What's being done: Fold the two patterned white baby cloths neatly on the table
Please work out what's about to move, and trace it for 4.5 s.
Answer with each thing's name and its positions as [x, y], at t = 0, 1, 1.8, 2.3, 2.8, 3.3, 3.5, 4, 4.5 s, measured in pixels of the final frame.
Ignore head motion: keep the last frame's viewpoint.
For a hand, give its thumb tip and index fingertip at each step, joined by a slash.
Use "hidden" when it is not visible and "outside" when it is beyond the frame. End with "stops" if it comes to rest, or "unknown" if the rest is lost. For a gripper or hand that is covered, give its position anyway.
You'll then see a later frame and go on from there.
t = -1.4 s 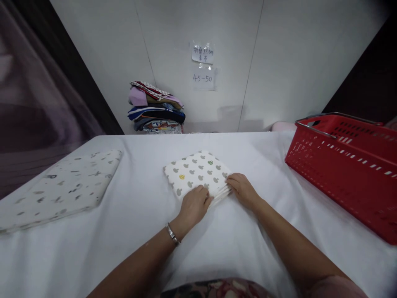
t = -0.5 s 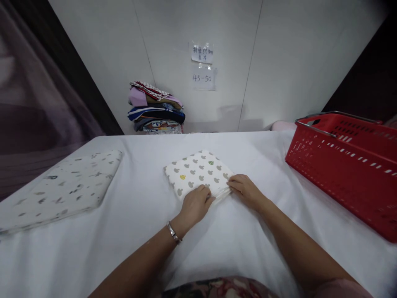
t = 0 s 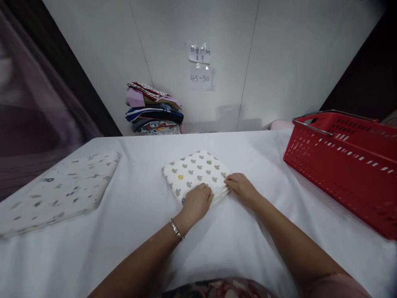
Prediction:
folded white cloth with grey bear print: [197, 176] [197, 177] [197, 177] [196, 177] [194, 178] [197, 183] stops
left hand: [212, 194]/[210, 197] [211, 193]/[211, 198] [214, 197]/[212, 201] [210, 202]/[212, 205] [207, 205]/[210, 205] [200, 197]/[199, 185] [197, 193]/[196, 182] [173, 175]/[167, 169] [165, 189]/[165, 177]
right hand: [229, 185]/[223, 184] [229, 186]/[223, 185] [230, 188]/[225, 187] [229, 183]/[225, 185] [209, 186]/[208, 175] [207, 172]/[208, 163] [208, 173]/[209, 164] [207, 172]/[207, 163] [195, 194]/[192, 180]

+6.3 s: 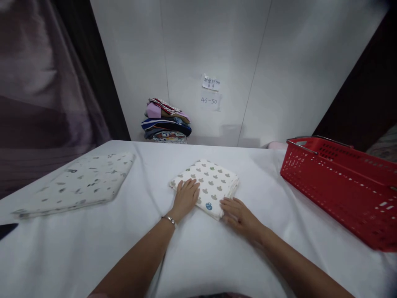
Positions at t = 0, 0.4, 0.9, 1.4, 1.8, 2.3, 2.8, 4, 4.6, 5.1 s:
folded white cloth with grey bear print: [206, 185] [205, 184] [205, 184] [210, 185] [214, 191] [211, 190] [205, 181] stops
left hand: [198, 190]/[201, 185] [215, 209]/[218, 198] [217, 221]/[222, 203] [215, 221]/[212, 212] [197, 191]/[192, 184] [188, 186]/[183, 171] [189, 184]/[188, 179] [195, 200]/[200, 201] [199, 201]/[200, 202] [199, 200]/[200, 201]
right hand: [226, 217]/[220, 205] [240, 182]/[239, 179] [232, 177]/[233, 180] [239, 188]/[241, 190] [233, 185]/[233, 181] [225, 184]/[227, 175] [224, 180]/[224, 175] [222, 194]/[217, 197] stops

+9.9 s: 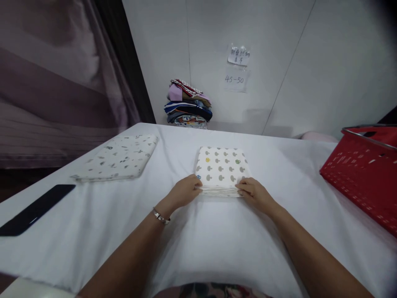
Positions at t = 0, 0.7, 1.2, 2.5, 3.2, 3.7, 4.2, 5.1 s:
folded white cloth with grey bear print: [223, 171] [223, 171] [223, 170] [224, 171] [223, 172] [233, 175] [236, 171] [232, 174]
left hand: [199, 188]/[201, 190] [199, 187]/[200, 190] [198, 188]/[199, 192] [215, 184]/[216, 171] [202, 170]/[198, 163] [203, 171]/[203, 166] [199, 159]/[204, 157] [225, 168]/[224, 159]
right hand: [240, 190]/[234, 189] [241, 190]/[234, 189] [240, 190]/[234, 189] [229, 162]/[232, 154] [240, 172]/[245, 162] [243, 168]/[242, 158] [228, 185]/[226, 173] [235, 160]/[237, 150]

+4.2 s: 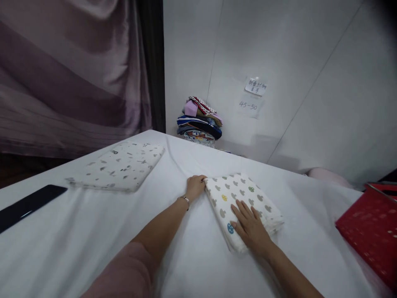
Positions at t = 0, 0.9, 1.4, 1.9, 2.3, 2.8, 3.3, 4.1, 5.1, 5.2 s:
folded white cloth with grey bear print: [243, 207] [237, 209] [239, 209] [236, 206] [232, 206] [236, 206] stops
left hand: [204, 182]/[209, 181] [230, 200]/[230, 188] [227, 196]/[226, 185] [213, 181]/[208, 170] [215, 189]/[213, 178] [225, 217]/[226, 211] [229, 229]/[229, 229] [227, 234]/[226, 235] [214, 234]/[213, 233] [212, 235]/[212, 234]
right hand: [232, 224]/[231, 207] [242, 192]/[245, 181] [248, 195]/[250, 185] unknown

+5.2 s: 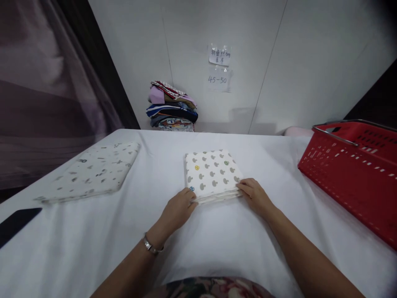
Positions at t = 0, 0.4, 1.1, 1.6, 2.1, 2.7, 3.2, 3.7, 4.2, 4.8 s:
left hand: [195, 202]/[195, 202] [193, 204]/[193, 205] [199, 194]/[196, 195] [212, 197]/[211, 183] [211, 183]/[210, 175] [201, 163]/[196, 156] [202, 163]/[197, 156] unknown
right hand: [241, 190]/[234, 187] [241, 190]/[234, 188] [240, 193]/[237, 192] [230, 173]/[229, 175] [218, 168]/[221, 159] [213, 161]/[217, 152] [214, 160]/[217, 152] [235, 181]/[240, 169] [239, 164]/[238, 155] [220, 191]/[218, 180]

